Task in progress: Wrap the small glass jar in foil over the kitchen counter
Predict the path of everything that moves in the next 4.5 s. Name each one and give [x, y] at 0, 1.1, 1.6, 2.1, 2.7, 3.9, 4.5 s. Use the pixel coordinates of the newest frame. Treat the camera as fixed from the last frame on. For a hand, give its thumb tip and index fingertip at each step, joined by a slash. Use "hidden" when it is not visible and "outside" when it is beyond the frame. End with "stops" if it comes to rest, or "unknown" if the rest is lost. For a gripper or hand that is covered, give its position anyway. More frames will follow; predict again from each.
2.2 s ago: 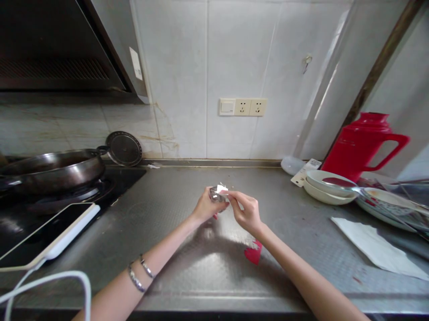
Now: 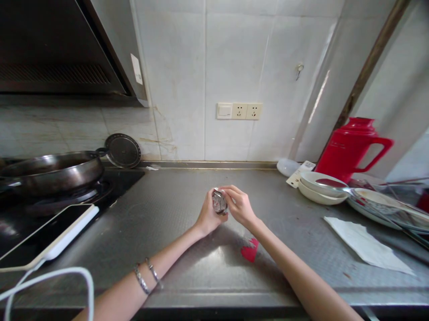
left hand: [227, 215]/[218, 190] [226, 215]/[219, 189] [227, 205]/[221, 192] [230, 211]/[220, 191] [229, 206]/[218, 189] [226, 203]/[216, 194] [227, 202]/[225, 197]
right hand: [224, 193]/[216, 193] [225, 190]/[218, 190] [219, 206]/[208, 203] [226, 198]/[215, 195] [225, 202]/[214, 194] [230, 197]/[220, 191] [225, 201]/[216, 196]

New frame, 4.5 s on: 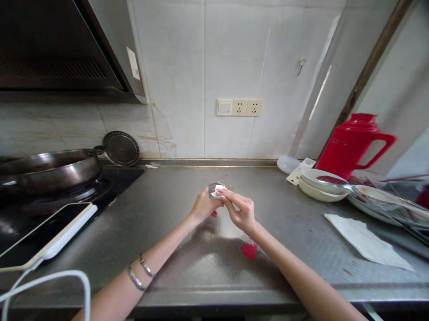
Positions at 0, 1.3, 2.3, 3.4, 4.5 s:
small glass jar: [215, 192] [218, 195] [222, 196] [219, 200] [220, 200]
small folded white wipe: [220, 190] [226, 185] [228, 182] [220, 190] [220, 191]
left hand: [227, 200]/[226, 195] [229, 205]/[219, 194] [226, 218]/[213, 175] [228, 214]/[220, 189] [230, 213]/[223, 190]
right hand: [225, 199]/[216, 194] [231, 190]/[224, 188] [225, 189]/[222, 183] [225, 196]/[216, 190] [226, 198]/[215, 192]

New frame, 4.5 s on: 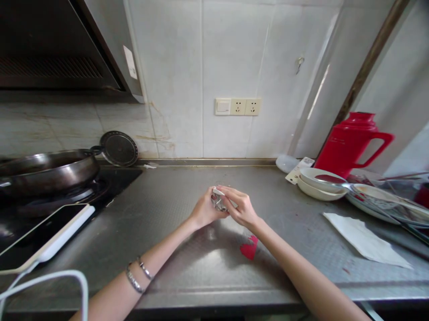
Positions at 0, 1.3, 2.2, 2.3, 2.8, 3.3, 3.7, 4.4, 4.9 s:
small folded white wipe: [219, 191] [220, 191] [223, 178] [225, 178] [222, 184] [222, 185] [220, 188] [222, 188] [218, 192]
left hand: [229, 212]/[221, 190] [225, 201]/[214, 187] [229, 217]/[212, 175] [228, 218]/[212, 174] [228, 214]/[219, 186] [227, 215]/[219, 187] [229, 211]/[219, 188] [230, 215]/[223, 191] [224, 209]/[218, 189]
right hand: [224, 198]/[214, 192] [225, 196]/[219, 199] [224, 187]/[220, 181] [225, 185]/[221, 182] [226, 184]/[221, 189] [226, 189]/[221, 192] [226, 195]/[219, 195] [226, 192]/[219, 195] [220, 203]/[214, 205]

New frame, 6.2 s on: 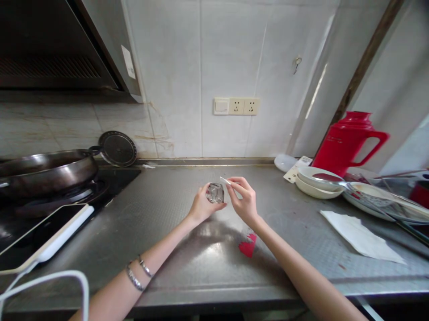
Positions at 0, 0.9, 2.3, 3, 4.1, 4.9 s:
small folded white wipe: [225, 180] [226, 180] [221, 177] [221, 180] [223, 184] [219, 186]
left hand: [226, 205]/[216, 186] [226, 203]/[218, 190] [226, 207]/[211, 176] [226, 208]/[214, 181] [228, 209]/[217, 185] [227, 213]/[221, 190]
right hand: [230, 187]/[223, 186] [229, 186]/[223, 186] [218, 196]/[219, 179] [220, 185]/[217, 186] [227, 189]/[218, 186] [224, 190]/[218, 195]

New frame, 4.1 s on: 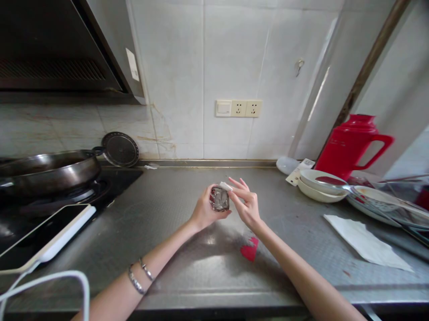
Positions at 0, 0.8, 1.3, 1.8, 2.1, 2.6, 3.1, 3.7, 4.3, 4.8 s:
small folded white wipe: [226, 186] [221, 188] [221, 191] [231, 180] [222, 186] [217, 192] [223, 194] [220, 188] [220, 189] [216, 199]
left hand: [231, 212]/[219, 187] [229, 215]/[223, 192] [227, 214]/[222, 190] [231, 210]/[220, 188] [233, 212]/[223, 190] [230, 209]/[219, 190] [231, 205]/[224, 191] [230, 200]/[218, 189] [228, 208]/[219, 193] [223, 205]/[217, 194]
right hand: [229, 192]/[221, 188] [226, 192]/[221, 197] [225, 198]/[219, 203] [234, 185]/[229, 190] [226, 192]/[218, 190] [222, 203]/[212, 197] [230, 199]/[220, 199] [226, 194]/[219, 195] [226, 194]/[219, 194] [218, 208]/[211, 209]

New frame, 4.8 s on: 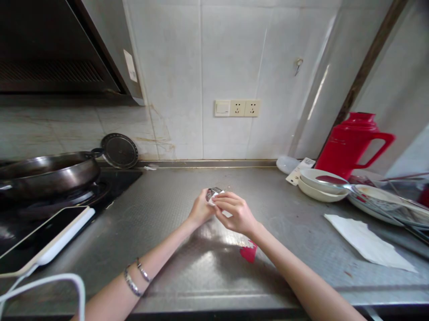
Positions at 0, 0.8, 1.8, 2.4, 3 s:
small glass jar: [213, 194] [214, 193] [217, 199] [219, 201] [215, 199]
small folded white wipe: [214, 200] [216, 181] [221, 185] [222, 188] [219, 193]
left hand: [222, 205]/[216, 195] [226, 205]/[218, 187] [227, 214]/[218, 185] [228, 217]/[220, 188] [227, 212]/[218, 189]
right hand: [217, 209]/[209, 210] [219, 200]/[216, 183] [225, 186]/[219, 188] [225, 190]/[218, 191] [223, 203]/[214, 202]

